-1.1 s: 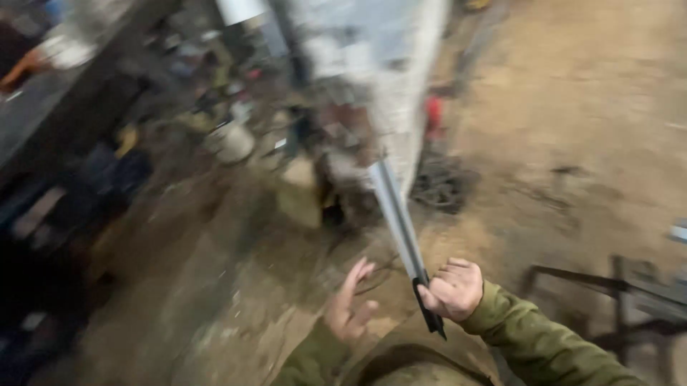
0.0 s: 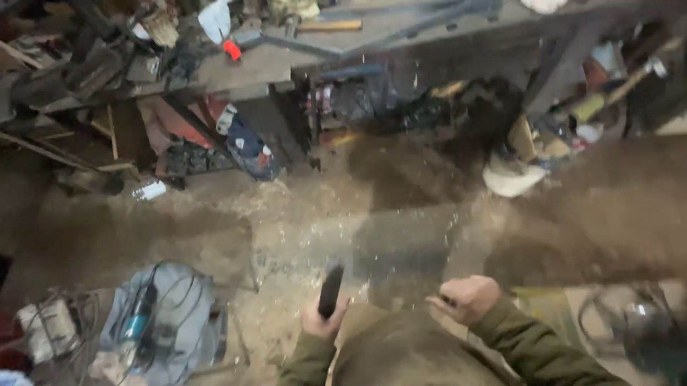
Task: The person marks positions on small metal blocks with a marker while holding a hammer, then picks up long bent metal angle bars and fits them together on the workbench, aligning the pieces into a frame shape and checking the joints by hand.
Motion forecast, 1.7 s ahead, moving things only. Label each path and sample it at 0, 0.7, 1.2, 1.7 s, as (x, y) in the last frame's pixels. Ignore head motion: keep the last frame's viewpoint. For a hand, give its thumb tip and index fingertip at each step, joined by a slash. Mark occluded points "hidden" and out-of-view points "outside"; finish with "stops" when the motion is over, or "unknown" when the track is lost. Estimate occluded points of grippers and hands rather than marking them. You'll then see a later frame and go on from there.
short metal angle bar with mitered end: (331, 292) (340, 135) (330, 80) (325, 78)
left hand: (346, 297)/(339, 289) (339, 150)/(330, 153) (336, 76)/(318, 61) (318, 78)/(319, 84)
right hand: (431, 301)/(451, 299) (377, 133)/(388, 132) (342, 69)/(341, 77) (345, 61)/(343, 71)

